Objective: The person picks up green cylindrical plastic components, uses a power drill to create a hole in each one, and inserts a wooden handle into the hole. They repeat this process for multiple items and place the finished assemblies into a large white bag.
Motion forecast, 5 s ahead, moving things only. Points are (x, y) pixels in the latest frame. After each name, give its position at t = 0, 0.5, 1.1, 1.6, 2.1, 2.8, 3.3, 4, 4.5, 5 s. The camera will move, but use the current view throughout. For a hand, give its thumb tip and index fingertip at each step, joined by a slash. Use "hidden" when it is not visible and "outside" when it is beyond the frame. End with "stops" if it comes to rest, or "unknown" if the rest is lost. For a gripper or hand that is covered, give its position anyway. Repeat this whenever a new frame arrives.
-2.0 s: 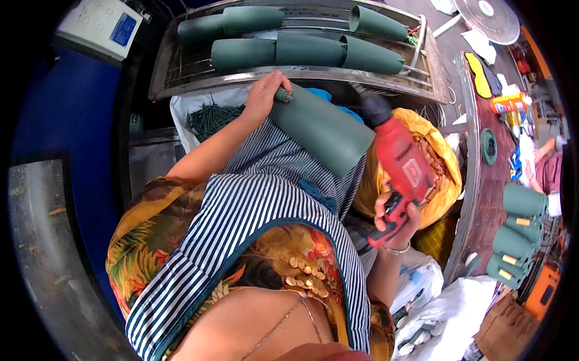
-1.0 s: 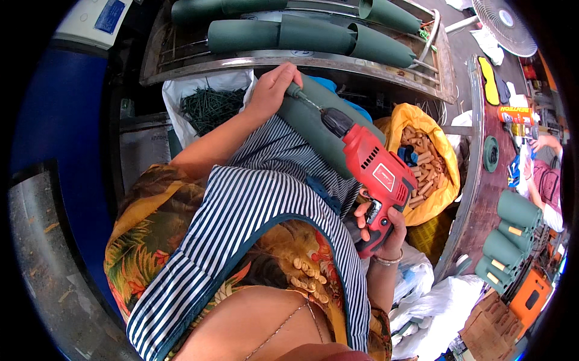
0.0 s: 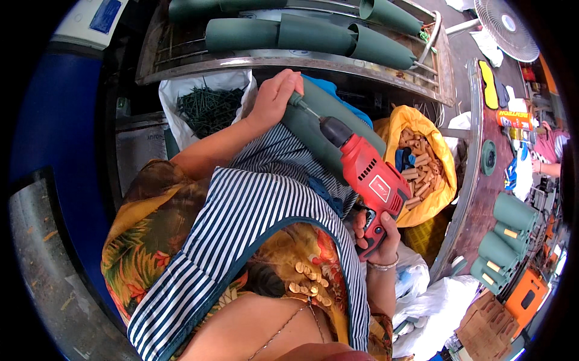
green plastic cylinder body: (326, 126) (327, 131) (329, 134) (323, 122) (322, 125) (317, 128) (324, 132) (323, 146) (345, 139) (335, 144)
red power drill: (373, 178) (370, 174) (369, 179) (468, 226) (455, 226) (413, 194) (410, 199) stops
wooden handle: hidden hidden hidden hidden hidden hidden hidden (309, 134) (295, 131) (322, 108)
left hand: (292, 75)/(296, 92) (296, 79)/(298, 92) (296, 76)/(302, 89) (285, 63)/(287, 80) (281, 62)/(283, 80) (276, 67)/(278, 86) (290, 85)/(292, 91) (299, 112)/(307, 108) (280, 114)/(296, 106) (305, 106)/(316, 93)
right hand: (387, 212)/(366, 204) (386, 206)/(361, 212) (382, 217)/(364, 200) (457, 242)/(457, 225) (440, 239)/(442, 223) (391, 195)/(391, 192) (415, 172)/(418, 175) (303, 143)/(318, 127) (285, 143)/(300, 133) (409, 217)/(420, 219)

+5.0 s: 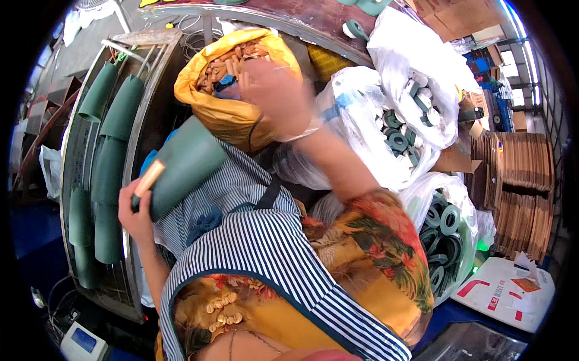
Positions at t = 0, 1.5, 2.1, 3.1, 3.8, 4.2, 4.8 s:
green plastic cylinder body: (183, 166) (126, 107) (112, 115) (114, 116) (142, 158) (145, 165) (150, 160)
wooden handle: (149, 178) (134, 150) (122, 157) (119, 144) (127, 185) (126, 189) (116, 186)
small green and white cap: (355, 30) (168, 85) (154, 94) hidden hidden hidden hidden
round green plastic base disc: outside outside outside outside outside (301, 8) (225, 45)
left hand: (146, 193)/(136, 183) (141, 134)/(155, 117) (130, 139)/(139, 128) (140, 132)/(135, 128) (135, 203)/(123, 188) (138, 208)/(120, 196) (122, 208)/(110, 204)
right hand: (244, 98)/(253, 83) (191, 89)/(154, 84) (177, 98)/(135, 91) (178, 137)/(164, 125) (259, 3)/outside (303, 19)/(309, 10) (241, 43)/(236, 28)

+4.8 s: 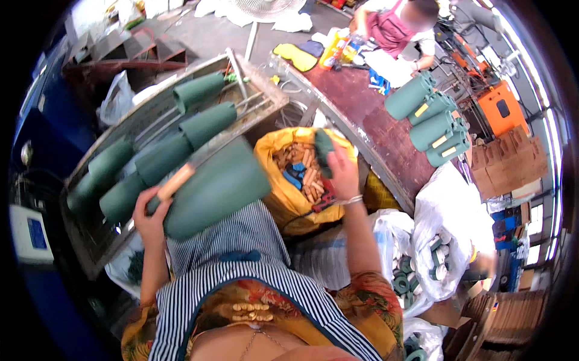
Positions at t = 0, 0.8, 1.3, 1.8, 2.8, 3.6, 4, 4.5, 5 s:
green plastic cylinder body: (215, 190) (210, 248) (217, 212) (237, 219) (436, 167) hidden hidden hidden hidden
wooden handle: (175, 182) (205, 158) (199, 157) (253, 239) hidden hidden hidden hidden hidden
round green plastic base disc: (324, 152) (274, 235) (280, 188) (290, 213) hidden hidden hidden hidden hidden
green plastic cylinder body: hidden hidden hidden hidden (149, 297) (149, 297) (175, 326) (173, 324) (175, 332)
left hand: (168, 201)/(161, 190) (177, 177)/(185, 172) (185, 199)/(182, 187) (224, 241)/(232, 237) (149, 320)/(147, 321) (149, 276)/(145, 274) (157, 295)/(153, 294) (171, 320)/(168, 320) (163, 354)/(166, 356)
right hand: (333, 155)/(336, 140) (291, 285)/(280, 239) (294, 188)/(281, 177) (294, 189)/(286, 184) (428, 147)/(432, 149) (367, 138)/(360, 120) (305, 127)/(294, 114) (259, 150)/(240, 145) (204, 198)/(187, 195)

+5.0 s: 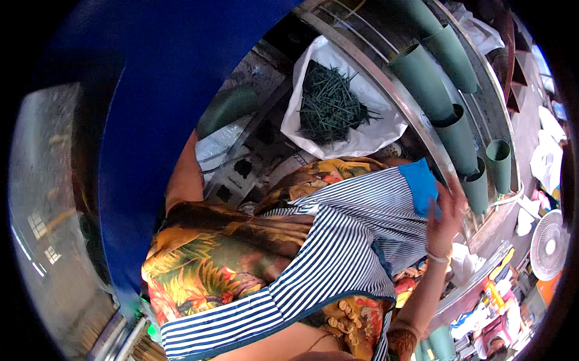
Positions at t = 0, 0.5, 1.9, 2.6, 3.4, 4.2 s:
green plastic cylinder body: (226, 110) (353, 110) (504, 126) (494, 130) stops
green plastic cylinder body: (451, 59) (451, 59) (451, 59) (447, 39) (492, 108) (440, 101)
left hand: (192, 105)/(190, 105) (321, 66)/(329, 72) (501, 106)/(496, 93) (472, 89)/(473, 81) (514, 91)/(527, 100) (480, 100)/(506, 95)
right hand: (433, 205)/(439, 188) (355, 157)/(374, 131) (411, 238)/(424, 234) (404, 238)/(412, 236) (408, 243)/(413, 242) (407, 269)/(415, 269)

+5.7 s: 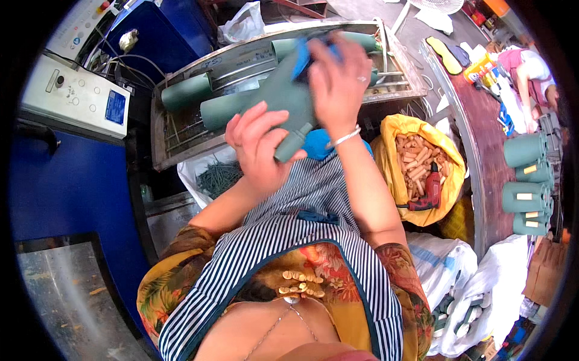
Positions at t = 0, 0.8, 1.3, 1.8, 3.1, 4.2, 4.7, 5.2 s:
red power drill: (432, 190) (432, 190) (432, 190) (430, 194) (384, 185) (385, 191) (382, 187) (380, 189)
green plastic cylinder body: (282, 99) (322, 116) (347, 129) (322, 154) (331, 164) (336, 161) stops
blue cloth: (309, 56) (308, 173) (387, 187) (409, 151) stops
left hand: (312, 150)/(283, 130) (259, 108)/(280, 115) (314, 122)/(308, 107) (301, 141)/(302, 130) (291, 123)/(298, 135) (296, 128)/(301, 140) (295, 129)/(302, 141) (293, 125)/(302, 137)
right hand: (308, 77)/(314, 53) (349, 109)/(333, 97) (397, 145)/(382, 154) (429, 202)/(423, 202) (408, 209)/(389, 206) (407, 208)/(386, 210) (403, 204)/(383, 205) (402, 210)/(381, 207)

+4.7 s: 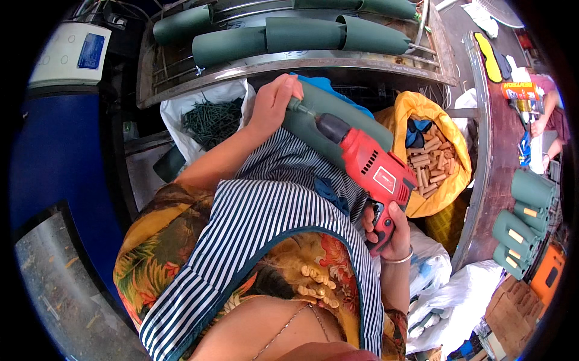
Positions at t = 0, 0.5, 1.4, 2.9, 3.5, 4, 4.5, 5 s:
red power drill: (377, 171) (376, 172) (423, 192) stops
green plastic cylinder body: (331, 128) (334, 128) (323, 121) (345, 143) (356, 163) (355, 167) (360, 174) (347, 165)
wooden handle: hidden hidden hidden (316, 134) (345, 166) (354, 177) (335, 173) (326, 136)
left hand: (290, 81)/(296, 96) (288, 75)/(298, 91) (267, 70)/(273, 88) (280, 87)/(289, 102) (320, 118)/(318, 130) (326, 131)/(323, 144) (324, 139)/(323, 145) (310, 134)/(325, 123)
right hand: (396, 201)/(373, 194) (392, 207)/(370, 194) (414, 198)/(410, 192) (315, 143)/(324, 126) (336, 172)/(349, 157) (348, 183)/(352, 166) (328, 179)/(335, 164) (449, 315)/(450, 320)

